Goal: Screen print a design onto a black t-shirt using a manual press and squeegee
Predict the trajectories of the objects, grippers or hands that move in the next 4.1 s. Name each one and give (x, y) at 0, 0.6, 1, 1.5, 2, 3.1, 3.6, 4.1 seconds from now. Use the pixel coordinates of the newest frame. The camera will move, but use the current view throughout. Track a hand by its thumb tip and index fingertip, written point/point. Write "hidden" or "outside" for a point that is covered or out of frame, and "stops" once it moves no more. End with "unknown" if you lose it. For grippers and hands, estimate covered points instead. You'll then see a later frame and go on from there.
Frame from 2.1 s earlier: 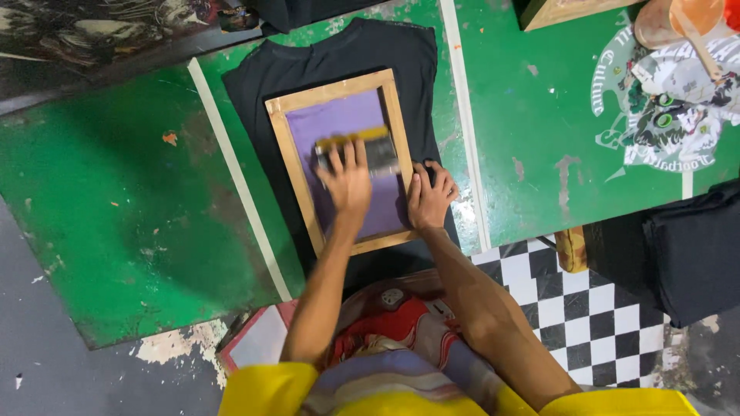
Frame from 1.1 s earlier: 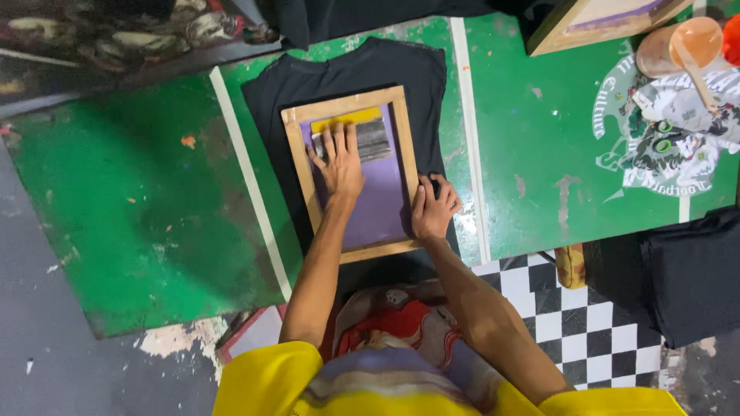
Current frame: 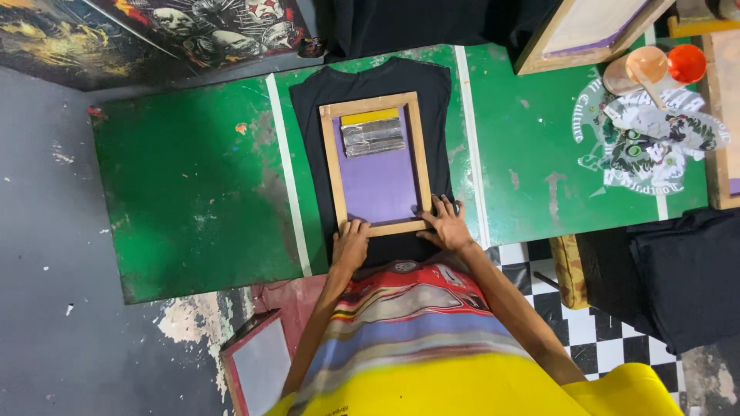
small wooden screen frame with purple mesh: (376, 165) (375, 164) (375, 163) (371, 162) (370, 162) (396, 163) (507, 164) (530, 163)
left hand: (368, 242)/(368, 228) (363, 235)/(361, 222) (362, 234)/(364, 218) (362, 236)/(359, 223) (355, 225)/(358, 211) (359, 178)/(345, 175) (473, 179)/(458, 175) (493, 175)/(477, 171)
right hand: (418, 236)/(421, 215) (419, 234)/(424, 214) (421, 228)/(422, 210) (416, 229)/(416, 211) (432, 200)/(431, 203) (441, 165)/(453, 159) (555, 169)/(567, 164) (581, 166)/(593, 165)

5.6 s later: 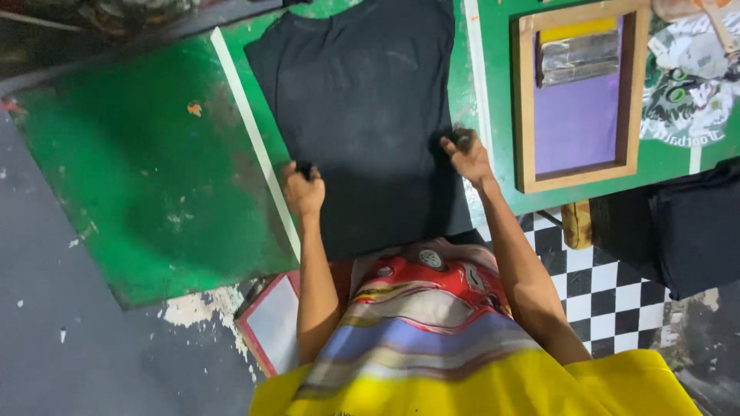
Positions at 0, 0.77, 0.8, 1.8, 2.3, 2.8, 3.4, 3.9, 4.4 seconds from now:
black t-shirt: (364, 133) (441, 181) (454, 181) outside (708, 219) hidden hidden hidden hidden
pile of black t-shirts: (700, 231) (700, 231) (700, 231) (700, 231) (684, 216) (694, 221) (677, 241) (627, 181) (500, 221)
left hand: (312, 169)/(295, 163) (321, 176)/(313, 166) (332, 172)/(324, 161) outside (656, 224)/(640, 215) (673, 217)/(656, 216) (649, 218)/(646, 218) (573, 232)/(570, 217) (422, 263)/(415, 242)
right hand: (438, 140)/(453, 137) (557, 186)/(551, 189) (572, 192)/(568, 194) outside (739, 177)/outside outside outside (661, 290)/(641, 288) (595, 218)/(560, 212)

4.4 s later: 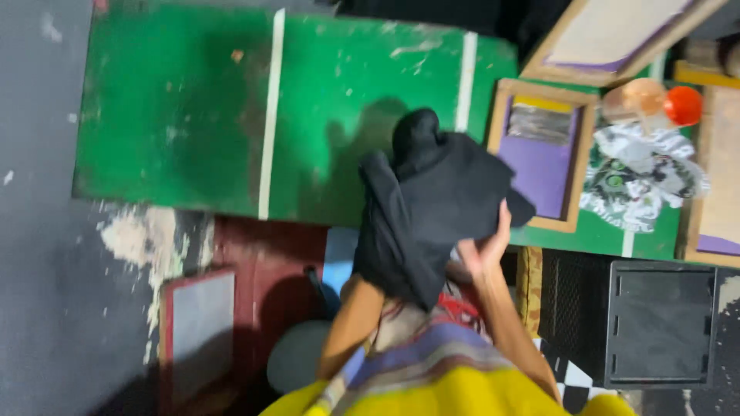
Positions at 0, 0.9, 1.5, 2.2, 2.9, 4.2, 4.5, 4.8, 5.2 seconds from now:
pile of black t-shirts: (434, 206) (172, 92) (163, 79) (152, 69) (156, 76) (129, 57) stops
black t-shirt: hidden hidden hidden hidden hidden (293, 125) (330, 141) (323, 109) (321, 95)
left hand: (353, 231)/(356, 216) (211, 146)/(223, 143) (244, 130)/(259, 133) (207, 114)/(216, 113) (212, 118)/(222, 116) (267, 115)/(281, 113) (300, 134)/(307, 131) (303, 139)/(303, 120) (298, 87)/(305, 71)
right hand: (504, 195)/(481, 192) (204, 89)/(220, 72) (157, 77)/(155, 74) (152, 64)/(158, 60) (159, 73)/(166, 70) (295, 94)/(314, 53) (331, 93)/(338, 78) (316, 100)/(318, 81) (320, 87)/(320, 84)

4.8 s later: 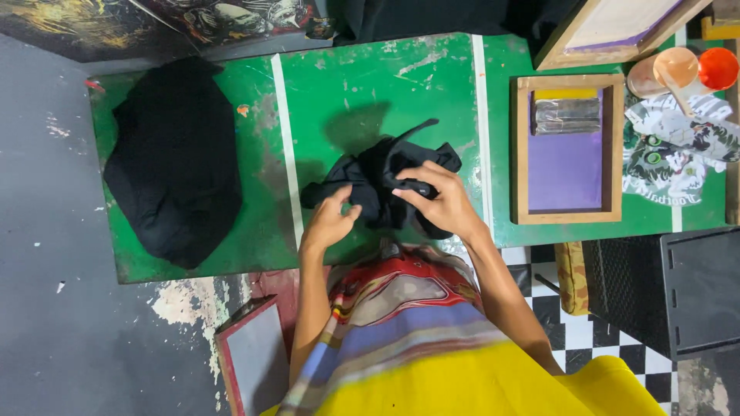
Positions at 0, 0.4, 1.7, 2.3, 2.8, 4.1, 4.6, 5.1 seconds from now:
black t-shirt: (387, 185) (402, 189) (396, 192) (385, 193) (384, 176) (379, 160) (371, 168) (358, 174)
left hand: (362, 209)/(355, 188) (374, 183)/(378, 166) (384, 191)/(390, 180) (374, 194)/(367, 196) (360, 117)/(356, 106) (375, 182)/(367, 178) (367, 195)/(364, 197) (345, 149)/(336, 140)
right hand: (396, 192)/(396, 176) (402, 183)/(401, 180) (392, 191)/(393, 194) (390, 192)/(387, 194) (396, 163)/(392, 140) (389, 184)/(389, 183) (386, 190)/(388, 193) (393, 187)/(390, 189)

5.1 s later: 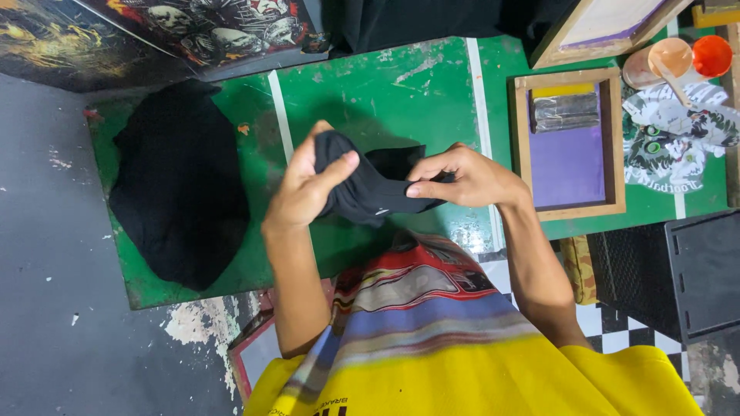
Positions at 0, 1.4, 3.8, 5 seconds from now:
black t-shirt: (372, 183) (390, 180) (401, 169) (396, 159)
left hand: (359, 159)/(350, 151) (382, 130)/(365, 100) (366, 179)/(361, 173) (345, 184)/(324, 155)
right hand: (407, 192)/(405, 195) (401, 183)/(383, 166) (423, 169)/(422, 141) (458, 163)/(465, 160)

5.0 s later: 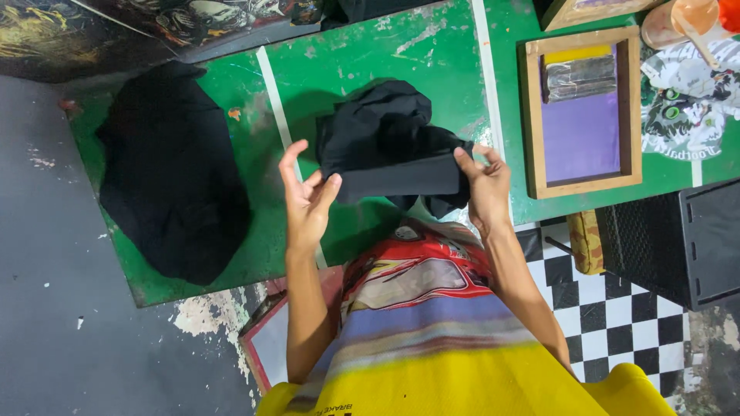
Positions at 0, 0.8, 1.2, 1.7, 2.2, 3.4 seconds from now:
black t-shirt: (391, 148) (411, 157) (400, 160) stops
left hand: (336, 178)/(312, 148) (365, 164)/(356, 181) (376, 186)/(379, 194) (371, 184)/(361, 170) (382, 196)/(379, 170) (426, 223)/(419, 215)
right hand: (458, 149)/(465, 145) (476, 137)/(409, 154) (378, 165)/(400, 153) (391, 179)/(405, 155) (404, 194)/(409, 182) (425, 221)/(420, 216)

